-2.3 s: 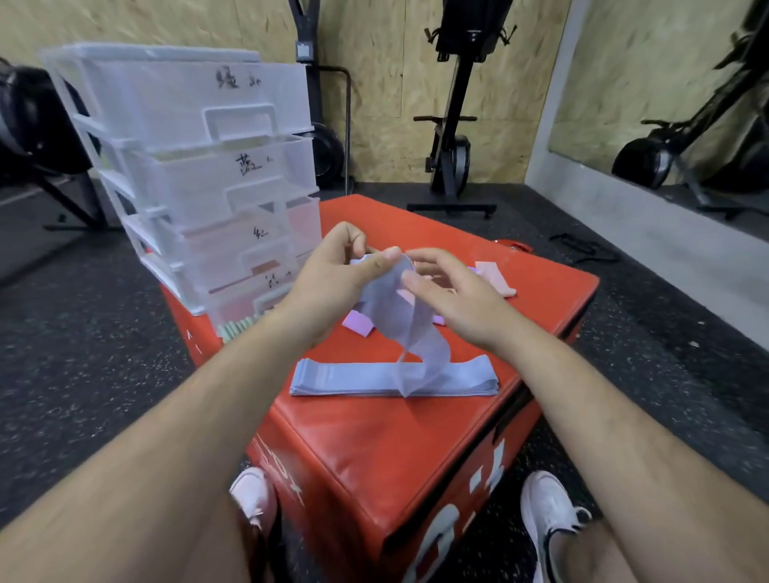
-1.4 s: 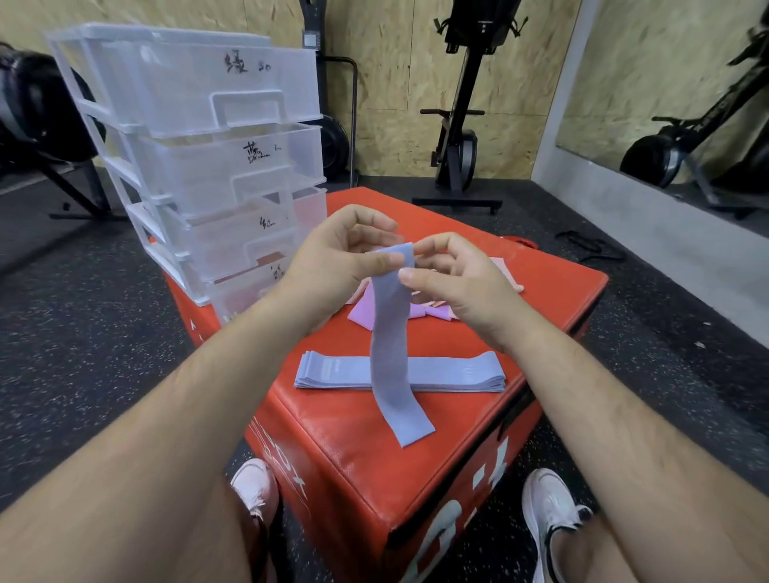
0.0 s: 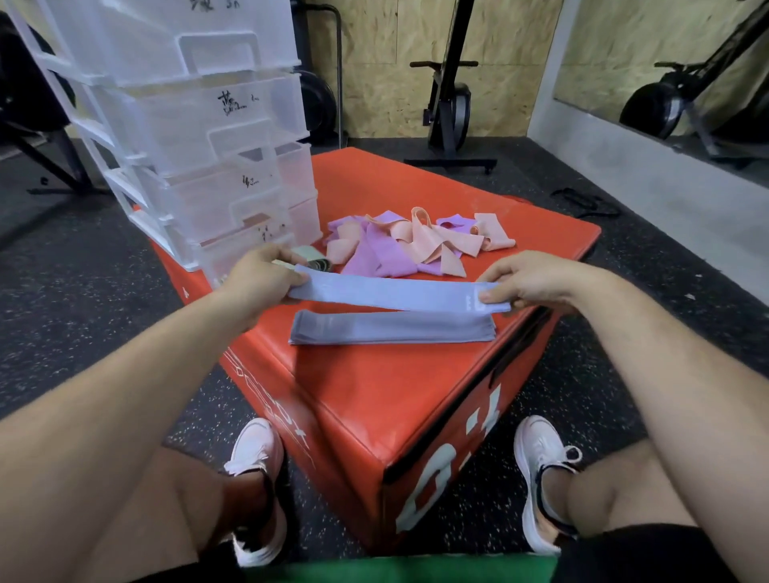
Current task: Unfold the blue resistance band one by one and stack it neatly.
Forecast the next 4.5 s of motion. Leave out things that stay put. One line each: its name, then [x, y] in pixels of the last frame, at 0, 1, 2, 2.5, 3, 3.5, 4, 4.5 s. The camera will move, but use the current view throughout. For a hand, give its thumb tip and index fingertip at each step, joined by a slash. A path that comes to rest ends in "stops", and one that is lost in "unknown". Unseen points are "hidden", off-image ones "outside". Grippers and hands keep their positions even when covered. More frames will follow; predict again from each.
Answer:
blue resistance band: [394, 293] [419, 324] [418, 317] hidden hidden hidden hidden hidden
stack of blue resistance bands: [393, 327] [422, 331] [433, 319] [387, 320] [395, 308] [381, 277] [313, 212] [297, 186]
pile of purple and pink bands: [415, 244] [415, 244] [415, 244] [415, 244] [415, 244] [415, 244] [416, 220] [423, 233]
left hand: [302, 280]/[303, 268] [404, 343]/[408, 308] [386, 347]/[377, 300] [373, 343]/[366, 308] [383, 335]/[374, 306] [399, 309]/[397, 269] [349, 250]/[346, 242] [337, 225]/[335, 222]
right hand: [484, 301]/[477, 299] [480, 321]/[487, 322] [470, 274]/[475, 264] [361, 312]/[376, 305] [427, 291]/[443, 288] [398, 285]/[402, 258] [379, 223]/[368, 212] [374, 232]/[369, 227]

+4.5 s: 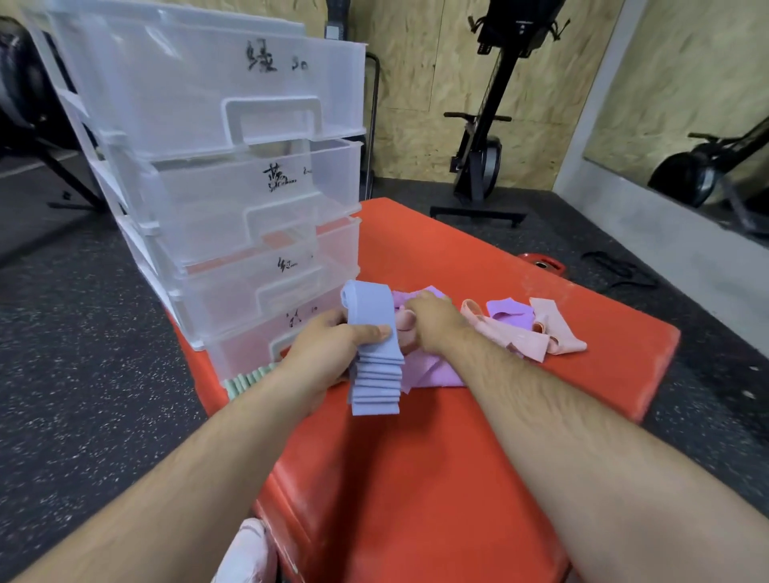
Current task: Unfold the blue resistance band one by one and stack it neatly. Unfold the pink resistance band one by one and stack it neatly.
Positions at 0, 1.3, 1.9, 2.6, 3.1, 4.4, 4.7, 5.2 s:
stack of blue resistance bands: [375, 347] [391, 331] [402, 308] [375, 318] [379, 308] [384, 317] stops
pile of purple and pink bands: [481, 329] [490, 341] [505, 331] stops
pink resistance band: hidden [416, 306] [565, 326] hidden hidden hidden [498, 348] [438, 374]
left hand: [390, 333]/[385, 324] [405, 321]/[395, 314] [419, 302]/[375, 286] [368, 316]/[358, 305] [383, 318]/[378, 306] [512, 359]/[508, 343] [507, 325]/[491, 314] [452, 350]/[449, 340]
right hand: [419, 320]/[411, 310] [461, 259]/[461, 258] [402, 286]/[402, 298] [365, 304]/[382, 315] [391, 322]/[394, 321] [544, 354]/[523, 340] [525, 328]/[507, 304] [489, 360]/[460, 320]

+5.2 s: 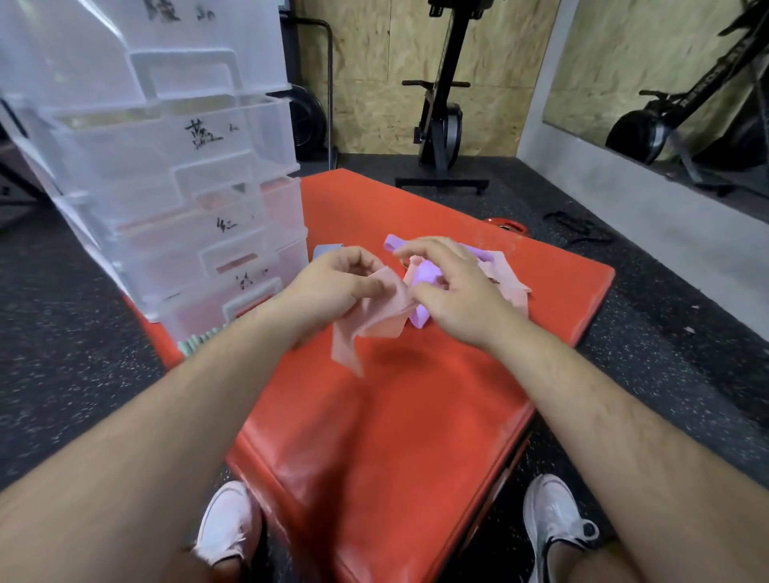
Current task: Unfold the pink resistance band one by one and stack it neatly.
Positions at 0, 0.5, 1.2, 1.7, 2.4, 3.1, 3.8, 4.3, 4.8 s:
pink resistance band: [375, 310] [395, 348] [402, 396] [406, 377] [412, 380] [412, 380] [412, 380] [412, 380] hidden
pink resistance band: hidden hidden [496, 305] [496, 305] [496, 305] [432, 306] [396, 311] [411, 353] [412, 376]
left hand: [389, 289]/[385, 280] [377, 343]/[367, 330] [301, 395]/[304, 385] [310, 364]/[311, 358] [386, 339]/[382, 343] [426, 296]/[421, 303] [322, 289]/[334, 292] [313, 335]/[317, 330] [337, 373]/[332, 358]
right hand: [419, 292]/[393, 260] [423, 346]/[434, 347] [505, 380]/[497, 370] [508, 380]/[504, 376] [456, 344]/[451, 333] [447, 320]/[425, 324] [461, 330]/[472, 322] [502, 354]/[497, 346] [495, 376]/[481, 354]

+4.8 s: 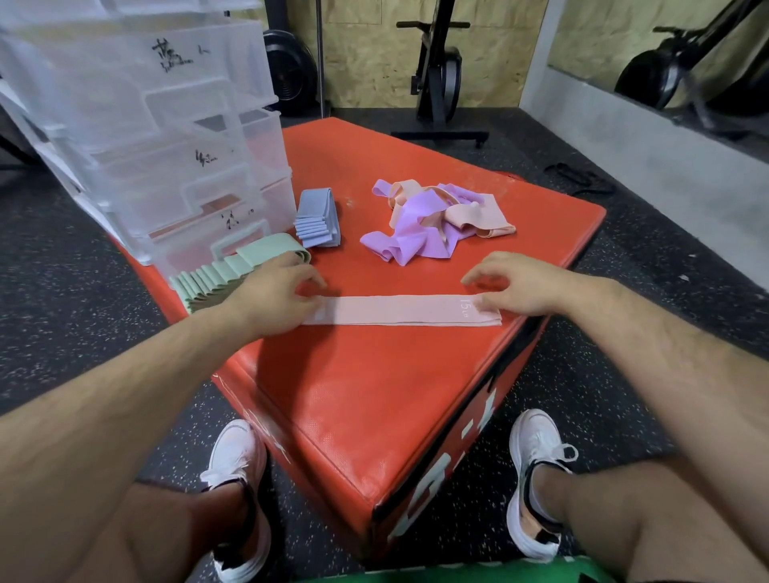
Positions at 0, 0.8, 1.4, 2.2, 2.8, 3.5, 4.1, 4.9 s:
pink resistance band: [471, 214] [471, 214] [465, 186] [396, 216] [379, 228] [394, 303] [396, 309] [399, 308]
left hand: [323, 304]/[319, 293] [421, 264]/[422, 241] [438, 234]/[444, 225] [428, 219]/[402, 162] [346, 239]/[341, 236] [322, 298]/[326, 289] [356, 308]/[349, 296] [417, 262]/[406, 247]
right hand: [476, 306]/[464, 287] [468, 257]/[463, 241] [489, 209]/[482, 194] [431, 192]/[415, 173] [433, 221]/[434, 197] [447, 299]/[452, 289] [466, 307]/[464, 295] [445, 258]/[440, 237]

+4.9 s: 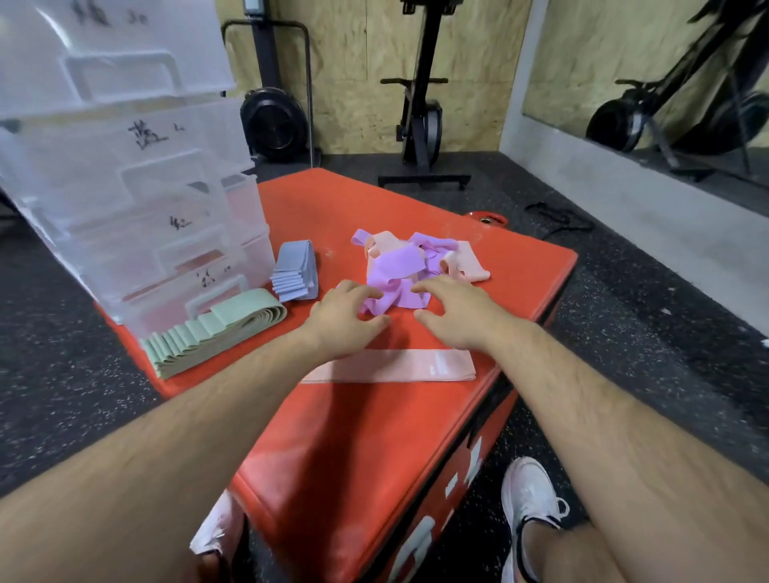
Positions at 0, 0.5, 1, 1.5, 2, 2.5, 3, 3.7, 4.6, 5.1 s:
pile of purple and pink bands: [411, 266] [407, 256] [403, 259] [402, 259] [393, 271] stops
pink resistance band: [383, 244] [392, 240] [392, 199] [385, 207] [410, 157] [413, 183] [368, 269] [359, 292] [313, 285] [360, 309]
left hand: [389, 317]/[380, 300] [377, 248]/[383, 251] [362, 175]/[378, 176] [364, 157]/[378, 162] [384, 94]/[406, 87] [376, 92]/[399, 82] [371, 258]/[361, 201] [343, 236]/[335, 229] [261, 238]/[271, 230] [262, 269]/[261, 255]
right hand: [417, 311]/[412, 289] [409, 270]/[405, 243] [415, 254]/[412, 230] [407, 246]/[405, 228] [416, 213]/[411, 183] [399, 206]/[414, 174] [371, 209]/[378, 201] [378, 255]/[376, 250] [339, 308]/[351, 301] [450, 319]/[444, 306]

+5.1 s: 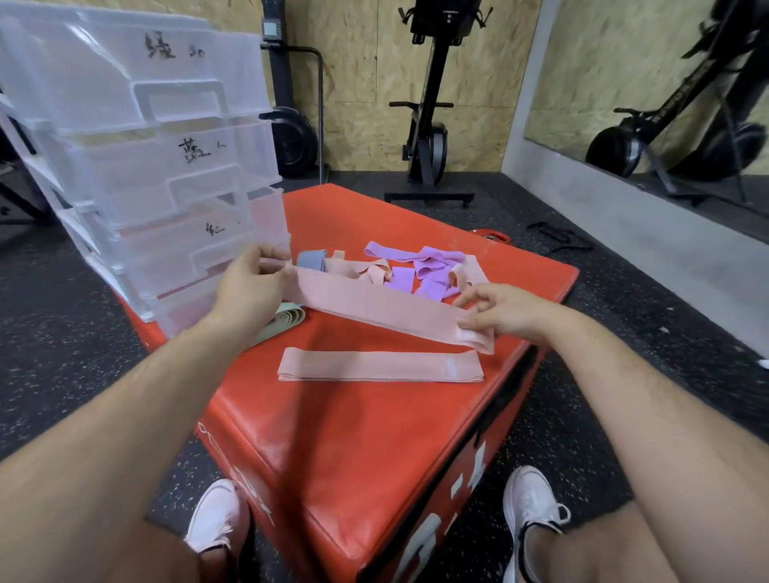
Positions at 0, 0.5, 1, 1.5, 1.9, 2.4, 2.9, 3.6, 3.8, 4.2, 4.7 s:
pink resistance band: [384, 308] [383, 368] [392, 371] [392, 366] [366, 356] stops
pink resistance band: [358, 269] [358, 269] [358, 269] [358, 269] [358, 269] [359, 270] [389, 245] [386, 272] [377, 280] [335, 264] [353, 264]
left hand: [289, 271]/[290, 259] [282, 348]/[291, 345] [351, 385]/[355, 355] [364, 365]/[361, 342] [361, 300]/[359, 283] [354, 297]/[354, 273] [368, 261]/[374, 243] [382, 238]/[380, 240] [368, 241]/[365, 245] [303, 217]/[304, 223] [256, 219]/[256, 229]
right hand: [460, 324]/[455, 312] [471, 360]/[464, 350] [439, 381]/[423, 346] [419, 355]/[413, 335] [365, 289]/[359, 291] [370, 280]/[364, 277] [408, 222]/[397, 203] [397, 245]/[394, 218] [379, 262]/[364, 243] [354, 293]/[343, 290] [408, 281]/[423, 287]

